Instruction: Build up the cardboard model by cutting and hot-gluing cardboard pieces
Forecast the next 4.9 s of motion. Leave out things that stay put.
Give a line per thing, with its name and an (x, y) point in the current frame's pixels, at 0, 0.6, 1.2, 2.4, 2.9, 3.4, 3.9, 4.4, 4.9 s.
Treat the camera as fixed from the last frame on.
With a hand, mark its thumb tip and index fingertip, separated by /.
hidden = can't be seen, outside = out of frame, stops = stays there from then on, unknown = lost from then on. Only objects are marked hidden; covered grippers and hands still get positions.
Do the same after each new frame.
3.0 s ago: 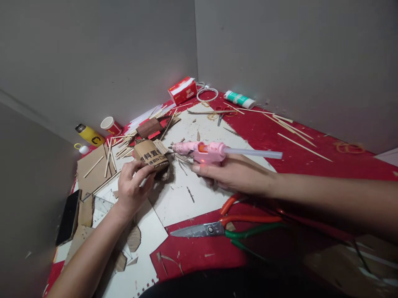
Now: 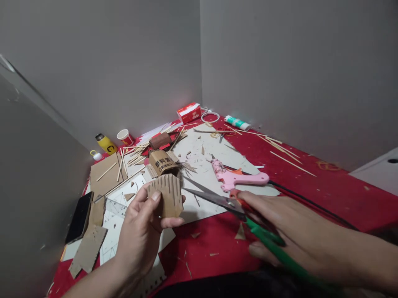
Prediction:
pink hot glue gun: (231, 178) (231, 178) (231, 178) (228, 176) (220, 181) (210, 188) (202, 190) (200, 188) (199, 186)
large scissors with red and green handles: (239, 209) (227, 206) (242, 213) (273, 157) stops
octagonal corrugated cardboard piece: (165, 196) (176, 195) (187, 201) (172, 220) stops
left hand: (166, 193)/(164, 183) (180, 190)/(173, 180) (193, 193)/(192, 188) (158, 183)/(154, 179) (161, 152)/(159, 145) (163, 154)/(163, 151) stops
right hand: (238, 235)/(233, 210) (224, 230)/(236, 217) (241, 226)/(262, 227) (250, 181)/(229, 169) unknown

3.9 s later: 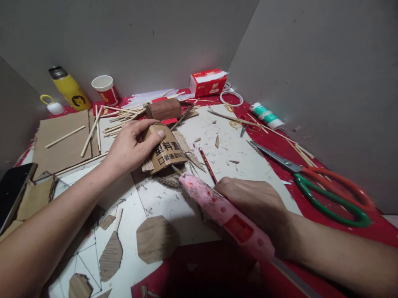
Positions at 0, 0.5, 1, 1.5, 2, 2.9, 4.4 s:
pink hot glue gun: (227, 215) (228, 213) (229, 211) (232, 207) (233, 203) (237, 198) (235, 194)
right hand: (217, 210)/(230, 215) (216, 206)/(234, 213) (220, 204)/(240, 213) (229, 204)/(239, 216) (231, 201)/(245, 214) (236, 200)/(251, 211) (232, 200)/(243, 209)

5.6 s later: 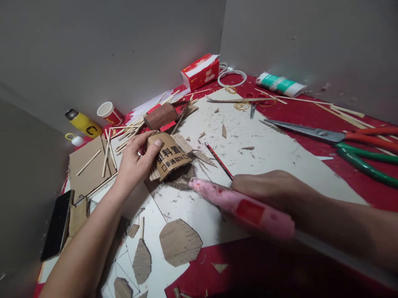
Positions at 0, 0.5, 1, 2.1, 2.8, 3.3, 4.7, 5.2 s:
pink hot glue gun: (241, 207) (230, 215) hidden (204, 214) (203, 211) (223, 216) (212, 216) (204, 215)
right hand: (233, 203)/(239, 208) (225, 214)/(243, 220) unknown

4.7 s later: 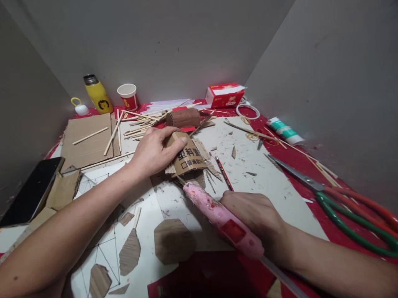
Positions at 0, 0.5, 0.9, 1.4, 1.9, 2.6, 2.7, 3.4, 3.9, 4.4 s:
pink hot glue gun: (223, 220) (215, 218) (221, 226) (270, 186) (272, 190) stops
octagonal corrugated cardboard piece: (173, 241) (173, 241) (173, 241) (173, 241) (173, 241) (173, 241) (173, 241) (180, 260) (205, 243) (234, 178)
right hand: (223, 215)/(243, 231) (218, 214)/(237, 231) (226, 222)/(241, 237) (273, 194)/(282, 190) (315, 236)/(305, 218) (207, 233)/(194, 225) (204, 234)/(192, 220) (207, 256)/(203, 241) (223, 265)/(218, 244) (265, 189)/(247, 186)

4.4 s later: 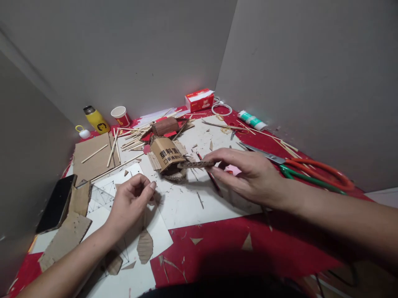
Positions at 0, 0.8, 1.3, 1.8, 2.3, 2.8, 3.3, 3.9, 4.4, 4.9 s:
octagonal corrugated cardboard piece: (196, 165) (185, 187) (185, 193) (188, 211) (187, 207) (182, 202) (178, 194) (181, 186) (187, 160) (180, 161)
left hand: (155, 183)/(151, 195) (174, 194)/(174, 198) (176, 194)/(174, 204) (187, 201)/(178, 216) (193, 204)/(186, 214) (186, 195)/(182, 208) (182, 191)/(185, 190) (175, 179)/(175, 175) (153, 167)/(153, 164) (156, 165)/(155, 163)
right hand: (212, 167)/(204, 168) (193, 186)/(190, 187) (190, 186)/(187, 190) (189, 196)/(192, 203) (193, 197)/(192, 202) (191, 191)/(191, 194) (183, 196)/(190, 193) (202, 183)/(191, 169) (193, 160)/(197, 166) (189, 159)/(193, 159)

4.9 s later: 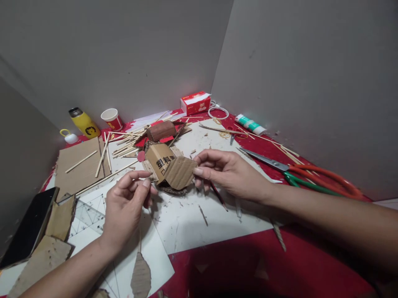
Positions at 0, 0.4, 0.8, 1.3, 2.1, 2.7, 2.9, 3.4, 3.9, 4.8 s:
octagonal corrugated cardboard piece: (180, 173) (182, 195) (178, 179) (177, 178) (174, 179) (176, 178) (176, 179) (175, 183) (176, 183) (178, 178)
left hand: (152, 179)/(151, 176) (172, 205)/(172, 209) (159, 197)/(161, 191) (159, 192)/(160, 189) (160, 192)/(157, 182) (159, 192)/(162, 193) (161, 195)/(163, 191) (158, 193)/(163, 181) (161, 193)/(167, 179) (166, 193)/(162, 155)
right hand: (190, 171)/(194, 170) (196, 190)/(193, 185) (196, 179)/(199, 178) (192, 175)/(195, 175) (190, 176)/(191, 178) (190, 178)/(188, 177) (189, 175)/(188, 177) (192, 181)/(187, 181) (192, 182)/(187, 184) (191, 174)/(190, 177)

